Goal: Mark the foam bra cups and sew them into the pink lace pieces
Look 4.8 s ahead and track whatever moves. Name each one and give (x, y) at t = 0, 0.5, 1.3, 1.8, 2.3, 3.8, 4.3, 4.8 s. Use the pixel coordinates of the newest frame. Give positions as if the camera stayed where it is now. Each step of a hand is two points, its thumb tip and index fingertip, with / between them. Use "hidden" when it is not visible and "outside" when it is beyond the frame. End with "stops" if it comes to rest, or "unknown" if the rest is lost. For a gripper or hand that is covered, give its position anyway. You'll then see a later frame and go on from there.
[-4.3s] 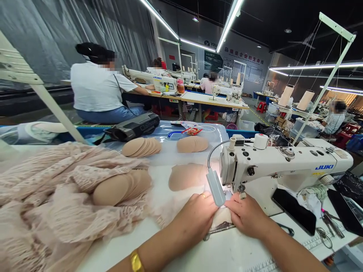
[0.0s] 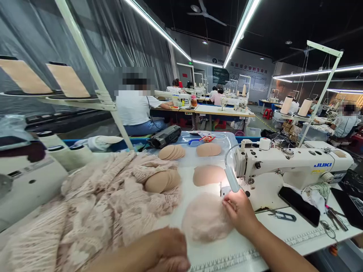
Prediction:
pink lace piece: (206, 217) (205, 221) (219, 227) (225, 223) (211, 254) (204, 206) (203, 206) (210, 200)
beige foam bra cup: hidden (210, 173) (197, 230) (208, 221) (213, 236) (233, 207) (234, 208) (231, 209)
left hand: (191, 245)/(191, 244) (208, 173)/(206, 169) (202, 214)/(195, 221) (206, 209)/(199, 217) (215, 242)/(212, 238) (222, 207)/(230, 216) (225, 207)/(229, 217) (227, 196)/(232, 204)
right hand: (226, 200)/(224, 206) (223, 203)/(223, 208) (227, 204)/(229, 209) (228, 196)/(231, 206) (229, 215)/(228, 220) (244, 210)/(239, 214) (245, 211)/(238, 215) (243, 207)/(237, 209)

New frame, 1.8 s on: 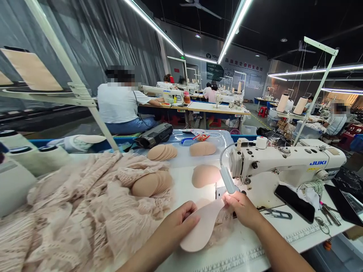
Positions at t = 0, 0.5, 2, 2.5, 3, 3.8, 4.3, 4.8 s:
pink lace piece: (221, 227) (207, 261) (198, 209) (197, 210) (205, 202) (217, 215) (219, 196) (204, 222)
beige foam bra cup: (202, 225) (208, 242) (229, 209) (230, 210) (227, 211) (226, 210) (223, 196) (217, 231)
left hand: (201, 213)/(193, 222) (210, 248)/(207, 243) (218, 210)/(226, 218) (221, 210)/(225, 219) (223, 198)/(228, 206) (224, 195)/(226, 203) (217, 192)/(223, 200) (212, 223)/(216, 223)
right hand: (224, 197)/(227, 208) (225, 218)/(224, 224) (241, 211)/(235, 216) (242, 213)/(234, 217) (240, 208)/(233, 210) (239, 207)/(232, 208) (237, 204)/(232, 204) (220, 239)/(221, 224)

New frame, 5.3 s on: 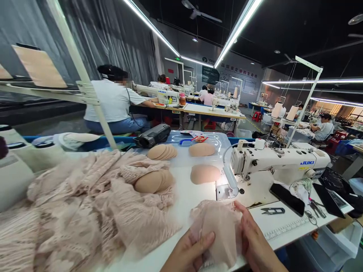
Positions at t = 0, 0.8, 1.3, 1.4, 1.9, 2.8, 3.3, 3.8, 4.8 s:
pink lace piece: (216, 225) (220, 221) (226, 226) (224, 221) (222, 219) (217, 213) (237, 228) stops
beige foam bra cup: (222, 233) (229, 227) (234, 231) (232, 225) (230, 222) (225, 216) (232, 222) (230, 218) (232, 213)
left hand: (217, 230)/(218, 214) (229, 217)/(225, 208) (230, 220)/(231, 210) (230, 217)/(229, 204) (221, 210)/(221, 202) (221, 196)/(223, 196) unknown
right hand: (240, 214)/(233, 201) (238, 213)/(241, 201) (245, 207)/(239, 201) (243, 215)/(239, 202) (237, 222)/(240, 202) (234, 232)/(238, 205) (234, 213)/(229, 215) (237, 203)/(232, 209) (240, 200)/(233, 204)

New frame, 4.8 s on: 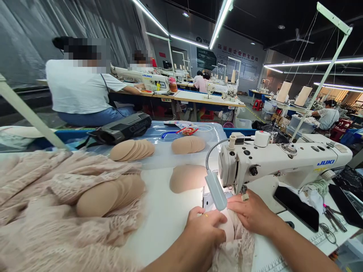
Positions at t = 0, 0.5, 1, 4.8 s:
pink lace piece: (234, 248) (223, 238) (221, 230) (222, 216)
beige foam bra cup: (228, 225) (223, 217) (224, 210) (228, 216)
left hand: (214, 242)/(220, 246) (203, 227)/(204, 236) unknown
right hand: (237, 209)/(228, 215) (238, 212)/(233, 223) (242, 207)/(234, 211) (240, 202)/(236, 202)

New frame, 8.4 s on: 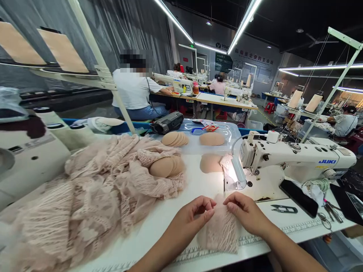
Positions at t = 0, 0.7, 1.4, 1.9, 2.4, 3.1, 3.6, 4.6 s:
pink lace piece: (220, 227) (222, 228) (213, 232) (212, 239) (222, 251) (203, 192) (203, 192) (204, 187)
beige foam bra cup: hidden hidden (168, 169) (215, 211) (210, 232) (228, 203) (234, 197) (235, 198)
left hand: (215, 209)/(210, 214) (222, 209)/(217, 210) (167, 167)/(168, 168) (206, 196)/(199, 202) (226, 219)/(223, 210) (219, 201)/(223, 209) (225, 199)/(229, 206) (230, 195)/(236, 197)
right hand: (224, 208)/(223, 209) (232, 206)/(232, 212) (229, 197)/(232, 204) (239, 189)/(230, 199) (230, 205)/(232, 210) (239, 197)/(235, 202) (245, 199)/(238, 205) (245, 198)/(238, 199)

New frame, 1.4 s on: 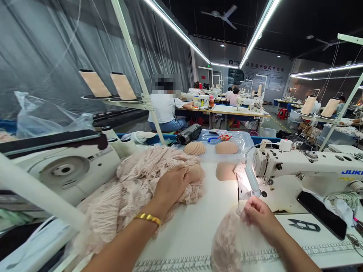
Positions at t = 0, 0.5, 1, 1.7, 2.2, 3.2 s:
pink lace piece: (230, 240) (229, 247) (239, 260) (219, 199) (219, 199) (220, 193)
beige foam bra cup: (189, 175) (230, 218) (227, 238) (243, 212) (249, 206) (250, 207)
left hand: (189, 173)/(190, 174) (222, 202)/(216, 207) (241, 227)/(238, 217) (235, 209)/(238, 217) (240, 207)/(244, 214) (245, 203)/(251, 206)
right hand: (244, 205)/(247, 213) (253, 197)/(245, 207) (245, 213)/(247, 218) (254, 206)/(250, 211) (260, 209)/(254, 214) (260, 208)/(253, 208)

